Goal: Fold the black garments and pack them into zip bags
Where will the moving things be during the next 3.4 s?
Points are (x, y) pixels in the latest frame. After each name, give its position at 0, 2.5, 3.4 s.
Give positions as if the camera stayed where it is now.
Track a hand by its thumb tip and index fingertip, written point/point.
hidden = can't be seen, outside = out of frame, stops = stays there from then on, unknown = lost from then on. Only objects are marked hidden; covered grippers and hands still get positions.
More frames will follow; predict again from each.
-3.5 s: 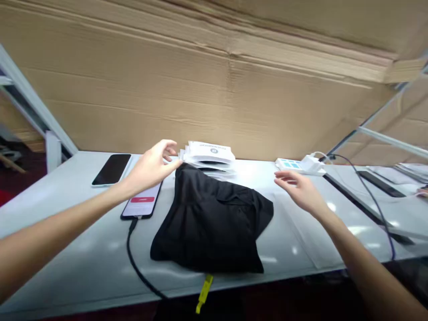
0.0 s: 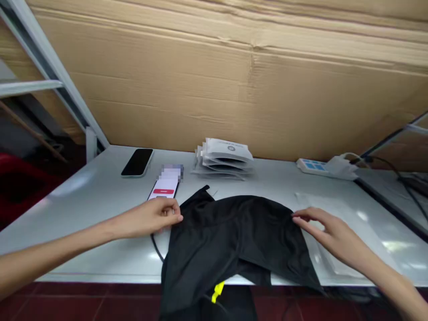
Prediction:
black garment: (234, 239) (257, 233) (246, 241)
left hand: (185, 217)/(176, 224) (172, 267)/(169, 262) (190, 224)/(191, 226)
right hand: (295, 218)/(292, 221) (354, 231)/(348, 227) (323, 280)/(325, 276)

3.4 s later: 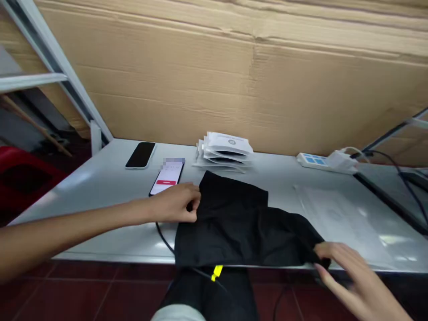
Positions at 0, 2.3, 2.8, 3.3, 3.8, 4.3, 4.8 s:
black garment: (244, 227) (276, 237) (237, 212) (237, 213) (243, 210) (261, 180) (243, 224)
left hand: (191, 212)/(193, 213) (176, 114)/(175, 116) (202, 187)/(207, 183) (197, 176)/(193, 169) (196, 173)/(194, 172) (196, 133)/(190, 116) (191, 271)/(204, 275)

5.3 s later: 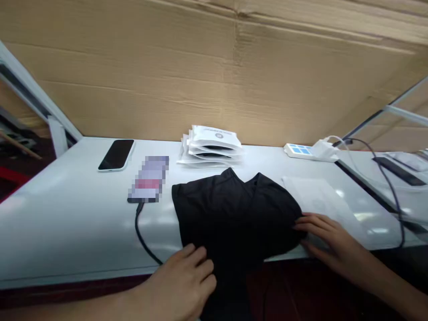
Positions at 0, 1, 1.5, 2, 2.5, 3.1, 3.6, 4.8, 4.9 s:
black garment: (234, 223) (240, 225) (240, 232) (258, 246) (235, 224) (230, 206) (232, 213) (227, 203) (224, 202)
left hand: (210, 308)/(204, 296) (201, 234)/(204, 236) (266, 191)/(270, 187) (223, 199)/(219, 195) (185, 174)/(182, 169) (174, 164)/(173, 165) (167, 198)/(188, 192) (210, 212)/(214, 208) (206, 201)/(209, 198)
right hand: (299, 240)/(291, 231) (264, 193)/(260, 187) (288, 274)/(280, 266) (324, 241)/(322, 248) (260, 177)/(259, 178) (261, 169)/(265, 170) (269, 199)/(268, 194) (281, 220)/(277, 219) (277, 203)/(275, 204)

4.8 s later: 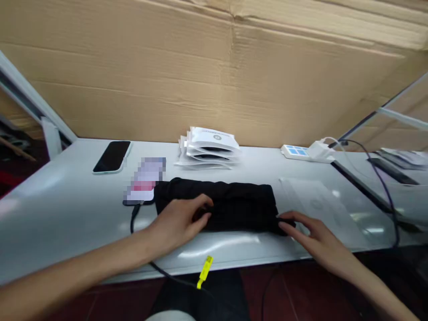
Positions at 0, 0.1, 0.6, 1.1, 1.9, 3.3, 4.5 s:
black garment: (224, 205) (221, 204) (214, 199) (220, 201) (227, 203) (250, 199) (259, 196)
left hand: (206, 215)/(211, 210) (203, 203)/(206, 200) (216, 241)/(218, 213) (208, 238)/(220, 228) (168, 195)/(183, 199) (226, 187)/(229, 181) (260, 180)/(266, 175)
right hand: (278, 221)/(274, 221) (273, 205)/(272, 206) (250, 220)/(244, 202) (259, 219)/(254, 198) (194, 243)/(195, 212) (221, 229)/(226, 212) (273, 193)/(275, 196)

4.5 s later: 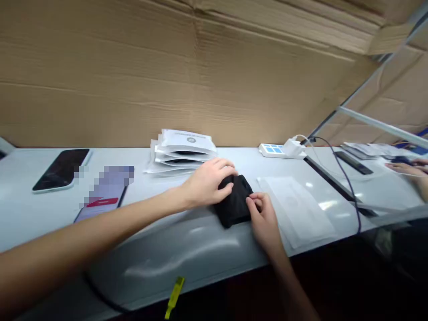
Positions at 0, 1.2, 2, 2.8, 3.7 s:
black garment: (234, 201) (221, 201) (220, 203) (175, 219) (173, 221)
frosted zip bag with logo: (294, 209) (294, 209) (294, 209) (297, 207) (230, 221)
left hand: (233, 185)/(240, 178) (235, 231)/(231, 197) (236, 249)/(239, 207) (182, 203)/(187, 177) (185, 203)/(185, 201)
right hand: (248, 196)/(251, 198) (243, 208)/(234, 196) (246, 185)/(241, 174) (277, 198)/(277, 197) (211, 208)/(208, 206)

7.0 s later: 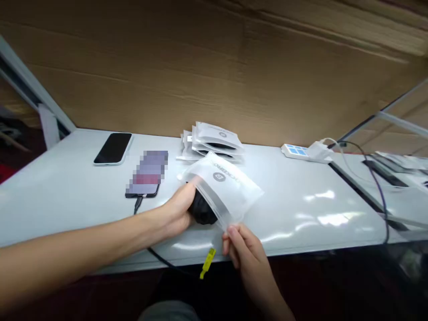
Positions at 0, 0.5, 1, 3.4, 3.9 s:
black garment: (207, 203) (218, 194) (228, 197) (278, 161) (267, 155)
frosted zip bag with logo: (221, 185) (224, 189) (233, 194) (274, 153) (263, 150)
left hand: (214, 174)/(219, 186) (223, 180)/(226, 184) (206, 204)/(220, 188) (191, 214)/(203, 211) (193, 211)/(200, 214)
right hand: (230, 224)/(222, 241) (221, 225)/(215, 246) (247, 224)/(243, 248) (277, 165)/(277, 167) (268, 158)/(270, 164)

